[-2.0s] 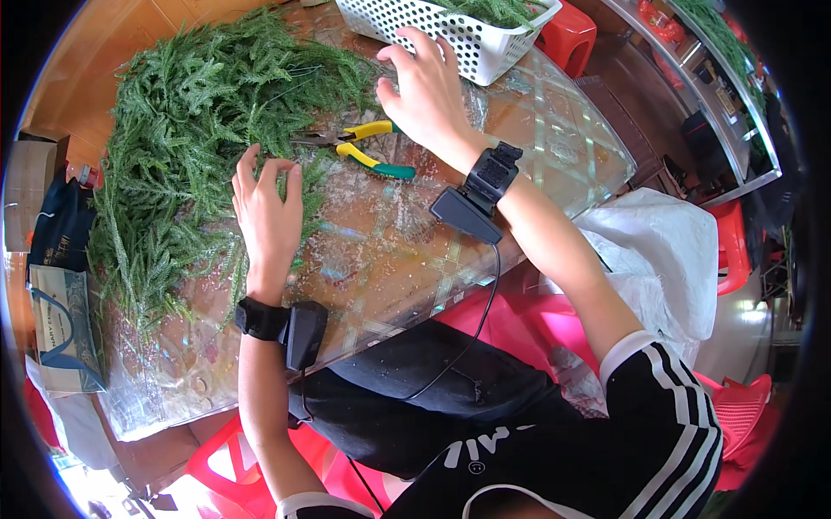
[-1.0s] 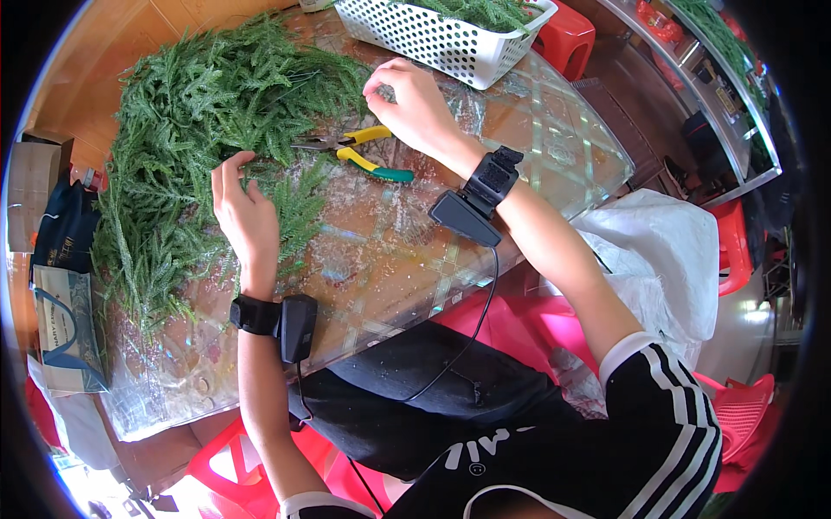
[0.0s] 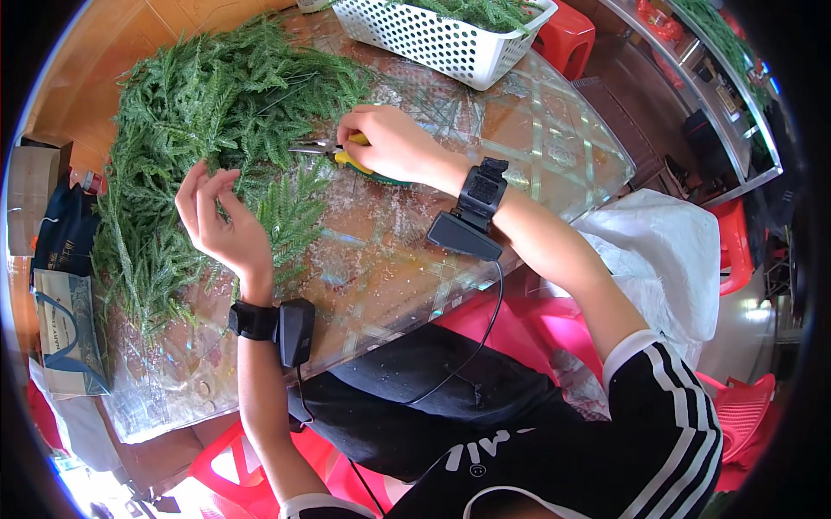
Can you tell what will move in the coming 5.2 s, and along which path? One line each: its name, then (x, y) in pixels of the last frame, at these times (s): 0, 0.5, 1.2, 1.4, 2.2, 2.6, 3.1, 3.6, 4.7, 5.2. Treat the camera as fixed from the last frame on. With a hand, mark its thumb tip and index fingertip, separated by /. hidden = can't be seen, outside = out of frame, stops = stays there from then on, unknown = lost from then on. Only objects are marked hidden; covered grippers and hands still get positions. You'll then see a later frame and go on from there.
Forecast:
green artificial pine sprig: (216, 106) (263, 92) (328, 105) (320, 97) (316, 100) (309, 102) (304, 104) (315, 100) (318, 106) (322, 97)
left hand: (222, 185)/(229, 171) (235, 184)/(245, 170) (259, 174)/(269, 165) (253, 175)/(258, 167) (265, 181)/(260, 172) (274, 175)/(263, 161) (389, 228)/(379, 150) (281, 172)/(261, 157) (294, 173)/(292, 167) (287, 170)/(278, 159)
right hand: (352, 144)/(352, 140) (352, 138)/(353, 134) (356, 121)/(344, 92) (363, 108)/(358, 81) (380, 90)/(381, 60) (370, 100)/(374, 62) (350, 117)/(351, 65) (353, 102)/(365, 68) (384, 64)/(371, 76) unknown

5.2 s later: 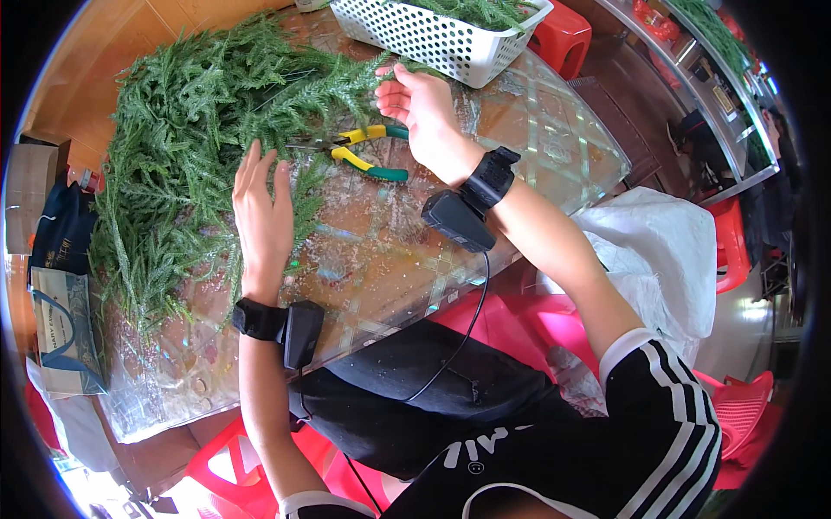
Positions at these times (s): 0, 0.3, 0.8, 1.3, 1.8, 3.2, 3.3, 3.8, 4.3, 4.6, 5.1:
green artificial pine sprig: (318, 93) (312, 91) (301, 99) (304, 102) (304, 111) (315, 132) (310, 134) (290, 128) (290, 133) (293, 131) (297, 129)
left hand: (283, 165)/(274, 155) (287, 164)/(277, 146) (249, 164)/(238, 143) (233, 164)/(225, 153) (225, 166)/(219, 151) (254, 156)/(242, 122) (246, 155)/(236, 123) (196, 169)/(209, 149) (210, 175)/(213, 159) (208, 175)/(212, 158) (209, 168)/(223, 144)

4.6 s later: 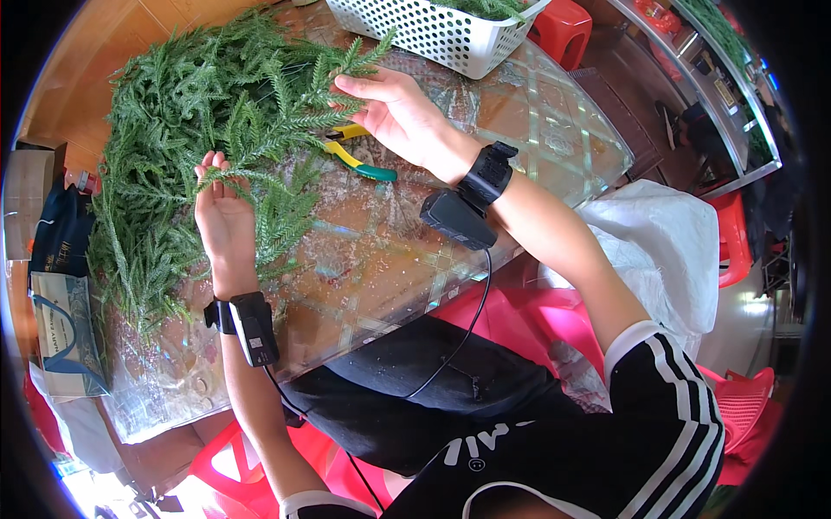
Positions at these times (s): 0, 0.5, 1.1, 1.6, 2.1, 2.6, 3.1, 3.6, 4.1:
green artificial pine sprig: (288, 127) (292, 125) (299, 124) (295, 124) (295, 124) (297, 119) (292, 120) (303, 128) (309, 147)
left hand: (204, 174)/(207, 156) (204, 166)/(217, 142) (217, 162)/(231, 136) (193, 169)/(217, 146) (207, 165)/(235, 148) (204, 163)/(219, 157) (200, 166)/(219, 150) (223, 162)/(241, 178) (252, 158)/(270, 188)
right hand: (343, 79)/(339, 73) (359, 75)/(355, 76) (366, 71)/(366, 78) (360, 76)/(358, 82) (361, 75)/(357, 80) (360, 77)/(357, 83) (353, 77)/(354, 85) (350, 73)/(343, 82) (332, 91)/(326, 101)

